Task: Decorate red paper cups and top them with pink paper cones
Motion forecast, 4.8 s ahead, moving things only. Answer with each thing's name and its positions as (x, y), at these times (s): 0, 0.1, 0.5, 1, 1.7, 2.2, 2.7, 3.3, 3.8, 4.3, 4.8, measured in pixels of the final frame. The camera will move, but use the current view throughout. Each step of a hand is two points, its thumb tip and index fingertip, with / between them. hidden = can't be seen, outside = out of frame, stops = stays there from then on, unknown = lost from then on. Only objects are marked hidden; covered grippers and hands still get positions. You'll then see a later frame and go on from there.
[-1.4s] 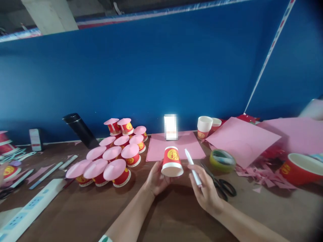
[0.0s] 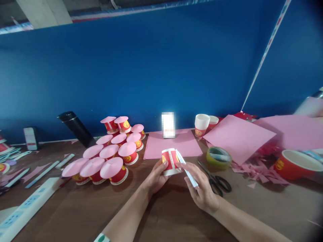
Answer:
white marker pen: (187, 169) (188, 169) (190, 174) (190, 177) (189, 176) (189, 177) (188, 180) (190, 175) (189, 175) (190, 174) (191, 172)
left hand: (168, 162)/(174, 157) (167, 161)/(172, 157) (160, 155)/(170, 155) stops
right hand: (188, 179)/(182, 166) (189, 179)/(184, 166) (191, 176)/(186, 172) (189, 178)/(184, 176) (189, 178)/(183, 175) (189, 179)/(183, 177) (189, 179)/(184, 181) (190, 176)/(184, 175) (189, 176)/(183, 175) (189, 175)/(183, 174) (191, 174)/(187, 172)

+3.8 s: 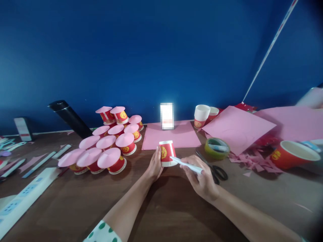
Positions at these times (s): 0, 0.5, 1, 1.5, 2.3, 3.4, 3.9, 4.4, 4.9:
white marker pen: (187, 165) (188, 164) (189, 162) (190, 159) (192, 159) (190, 171) (186, 172) stops
right hand: (187, 166)/(181, 165) (188, 165)/(182, 164) (189, 163)/(185, 162) (190, 160)/(187, 158) (191, 160)/(188, 160) (190, 173)/(183, 170) (187, 174)/(181, 173) stops

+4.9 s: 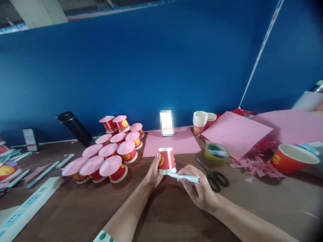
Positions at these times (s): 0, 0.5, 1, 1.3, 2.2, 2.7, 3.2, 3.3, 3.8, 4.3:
right hand: (184, 179)/(179, 178) (184, 178)/(180, 178) (189, 176)/(184, 175) (186, 180)/(180, 174) (182, 179)/(176, 174) (184, 178)/(177, 172) (184, 177)/(178, 174) (184, 178)/(177, 175) (185, 175)/(180, 173) (186, 174)/(181, 172)

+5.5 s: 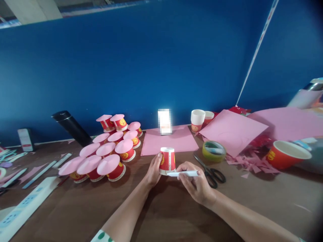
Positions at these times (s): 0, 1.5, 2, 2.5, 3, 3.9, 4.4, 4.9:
red paper cup: (168, 161) (164, 159) (163, 159) stops
white marker pen: (183, 174) (185, 170) (186, 168) (186, 167) (187, 167) (184, 168) (185, 167) (183, 169)
right hand: (181, 174)/(178, 175) (183, 169)/(181, 174) (184, 166)/(183, 170) (185, 166)/(183, 170) (185, 168)/(180, 164) (183, 171)/(177, 166) stops

